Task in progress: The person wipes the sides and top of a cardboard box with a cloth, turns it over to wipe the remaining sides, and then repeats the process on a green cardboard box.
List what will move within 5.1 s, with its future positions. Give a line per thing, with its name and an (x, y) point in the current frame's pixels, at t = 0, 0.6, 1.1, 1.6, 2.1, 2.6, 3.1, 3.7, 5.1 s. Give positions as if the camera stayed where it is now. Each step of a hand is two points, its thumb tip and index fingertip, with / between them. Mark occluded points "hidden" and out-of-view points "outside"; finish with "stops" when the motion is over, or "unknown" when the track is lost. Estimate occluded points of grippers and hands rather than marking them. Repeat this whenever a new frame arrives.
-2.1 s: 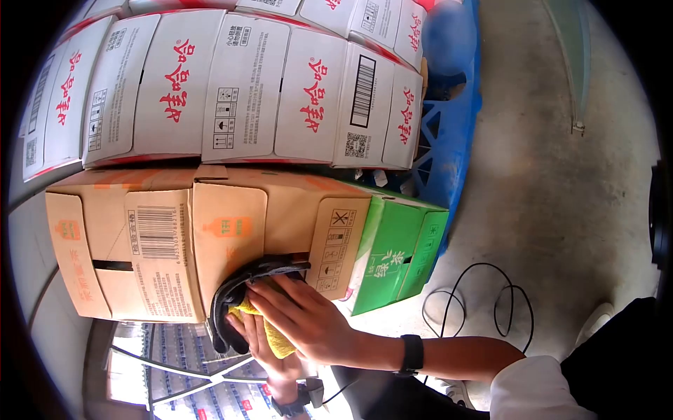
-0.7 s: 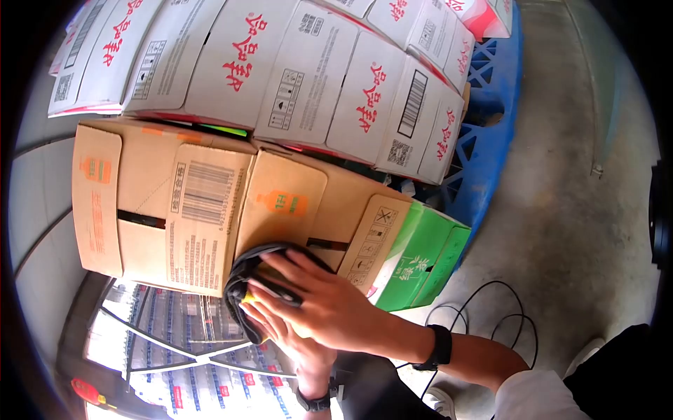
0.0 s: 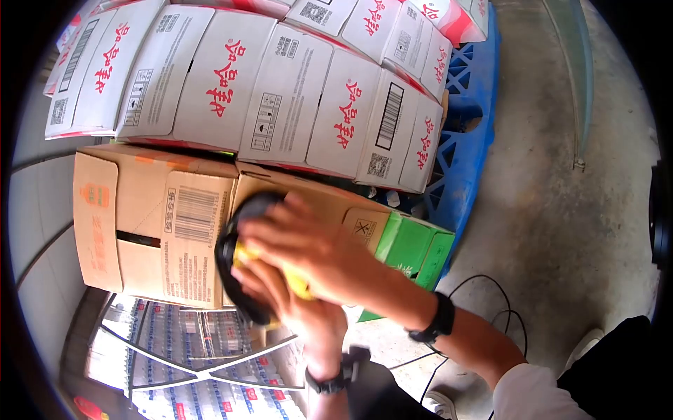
yellow cloth with black trim: (259, 257) (276, 224) (283, 224) (282, 228) (247, 231) (211, 224) (242, 262) (260, 264) (268, 334)
left hand: (324, 261)/(260, 246) (334, 236)/(282, 202) (340, 239)/(289, 208) (333, 242)/(294, 204) (290, 252)/(256, 207) (258, 246)/(220, 196) (276, 292)/(248, 252) (284, 289)/(270, 248) (267, 360)/(277, 341)
right hand: (277, 267)/(251, 243) (297, 233)/(274, 193) (304, 236)/(286, 201) (314, 221)/(287, 190) (278, 234)/(251, 197) (238, 221)/(211, 180) (268, 275)/(238, 238) (298, 273)/(268, 237) (285, 357)/(282, 330)

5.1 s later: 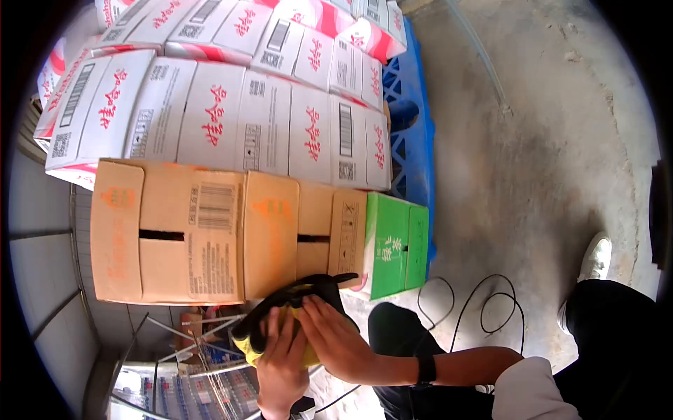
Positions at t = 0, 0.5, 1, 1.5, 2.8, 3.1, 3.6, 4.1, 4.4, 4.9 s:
yellow cloth with black trim: (292, 321) (301, 335) (341, 348) (221, 354) (184, 270) (211, 266) (203, 258) (197, 255) (236, 234) (231, 237)
left hand: (297, 351)/(302, 325) (302, 359)/(291, 331) (325, 363)/(327, 347) (213, 388)/(200, 382) (188, 324)/(189, 301) (219, 308)/(212, 273) (216, 299)/(206, 264) (219, 297)/(197, 259) (247, 280)/(232, 239) (241, 291)/(233, 249)
right hand: (314, 343)/(304, 310) (305, 357)/(290, 329) (333, 348)/(334, 343) (227, 382)/(203, 359) (216, 298)/(177, 261) (248, 280)/(211, 250) (246, 267)/(200, 248) (238, 262)/(190, 246) (270, 255)/(234, 218) (266, 262)/(229, 226)

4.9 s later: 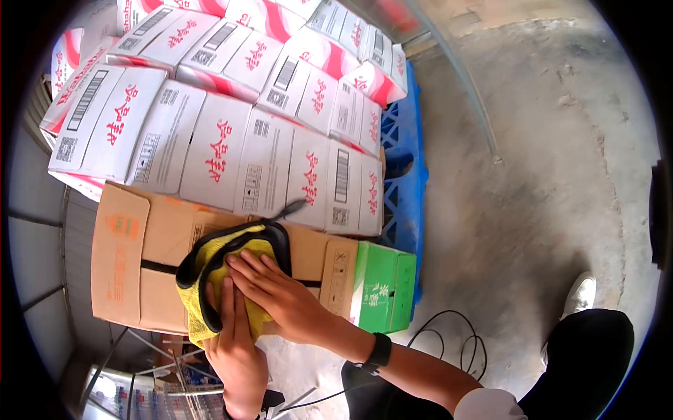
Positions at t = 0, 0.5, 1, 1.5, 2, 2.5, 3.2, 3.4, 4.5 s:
yellow cloth with black trim: (231, 278) (246, 257) (251, 268) (260, 292) (259, 293) (283, 255) (293, 293) (295, 261) (300, 293)
left hand: (238, 328)/(233, 290) (268, 286)/(252, 250) (258, 304)/(262, 260) (263, 323)/(268, 295) (263, 323)/(263, 295) (294, 288)/(288, 250) (292, 328)/(296, 298) (302, 294)/(301, 259) (297, 332)/(302, 300)
right hand: (263, 304)/(232, 268) (286, 273)/(251, 236) (287, 282)/(258, 252) (291, 316)/(267, 276) (285, 313)/(264, 281) (302, 264)/(289, 232) (305, 303)/(299, 268) (307, 279)/(304, 239) (312, 309)/(307, 276)

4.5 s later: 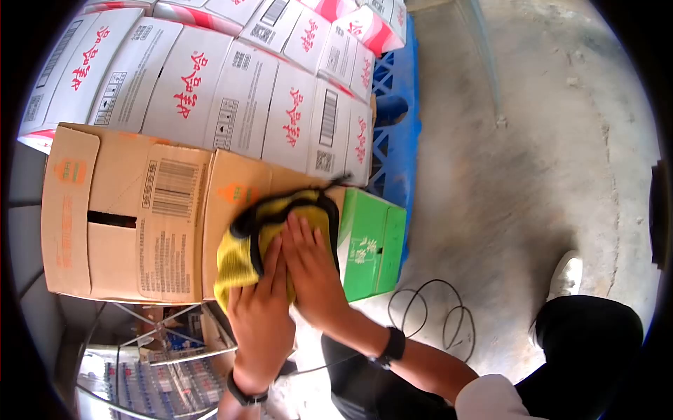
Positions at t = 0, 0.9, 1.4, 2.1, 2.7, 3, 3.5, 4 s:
yellow cloth with black trim: (277, 247) (269, 248) (300, 242) (301, 217) (303, 264) (290, 371) (106, 297) (141, 293)
left hand: (273, 295)/(279, 255) (270, 295)/(276, 259) (296, 287)/(302, 240) (306, 240)/(314, 210) (309, 300)/(316, 267) (252, 360)/(263, 332) (147, 318)/(91, 302) (188, 305)/(144, 285)
right hand: (290, 267)/(285, 226) (286, 269)/(281, 228) (315, 253)/(315, 203) (307, 236)/(321, 189) (343, 284)/(336, 261) (287, 337)/(286, 331) (121, 317)/(81, 293) (148, 319)/(129, 300)

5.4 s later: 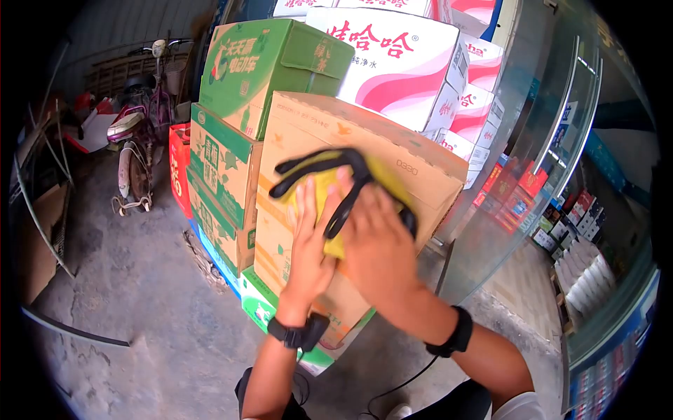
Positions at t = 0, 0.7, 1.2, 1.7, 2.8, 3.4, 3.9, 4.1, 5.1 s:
yellow cloth with black trim: (345, 202) (349, 253) (307, 232) (306, 199) (343, 276) (392, 245) (360, 261) (349, 252) (370, 297)
left hand: (329, 246)/(339, 190) (344, 283)/(344, 246) (315, 258)/(305, 220) (302, 230)/(294, 192) (346, 291)/(337, 253) (370, 281)/(394, 224) (346, 290)/(363, 242) (342, 279)/(339, 237) (368, 312)/(378, 287)
right hand: (350, 234)/(350, 202) (344, 281)/(342, 240) (300, 254)/(306, 235) (283, 211)/(286, 181) (329, 290)/(326, 254) (405, 272)/(397, 230) (374, 285)/(361, 249) (344, 277)/(334, 242) (383, 316)/(376, 294)

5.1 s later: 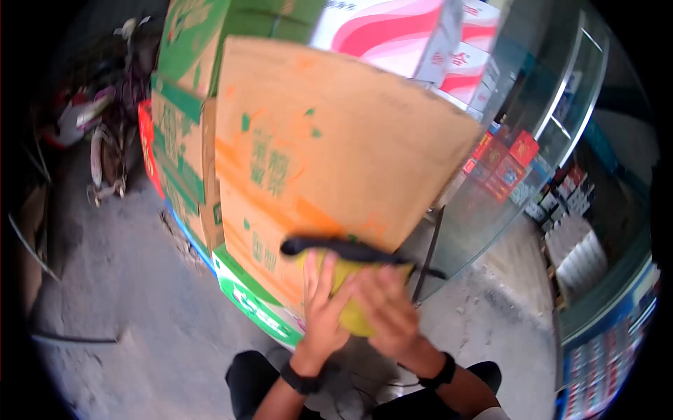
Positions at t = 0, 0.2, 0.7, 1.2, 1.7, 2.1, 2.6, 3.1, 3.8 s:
yellow cloth with black trim: (352, 281) (356, 284) (419, 257) (461, 234) (395, 265) (372, 387) (345, 380) (335, 297) (310, 306)
left hand: (351, 298)/(361, 267) (352, 304)/(359, 268) (403, 303)/(410, 259) (441, 273)/(451, 224) (362, 302)/(390, 266) (340, 378)/(358, 356) (315, 376)/(329, 362) (325, 328)/(322, 299) (316, 320)/(298, 298)
right hand: (369, 307)/(358, 280) (372, 312)/(364, 284) (427, 293)/(439, 263) (467, 252)/(488, 219) (420, 291)/(432, 251) (382, 374)/(378, 364) (357, 370)/(349, 360) (340, 326)/(325, 304) (312, 330)/(302, 308)

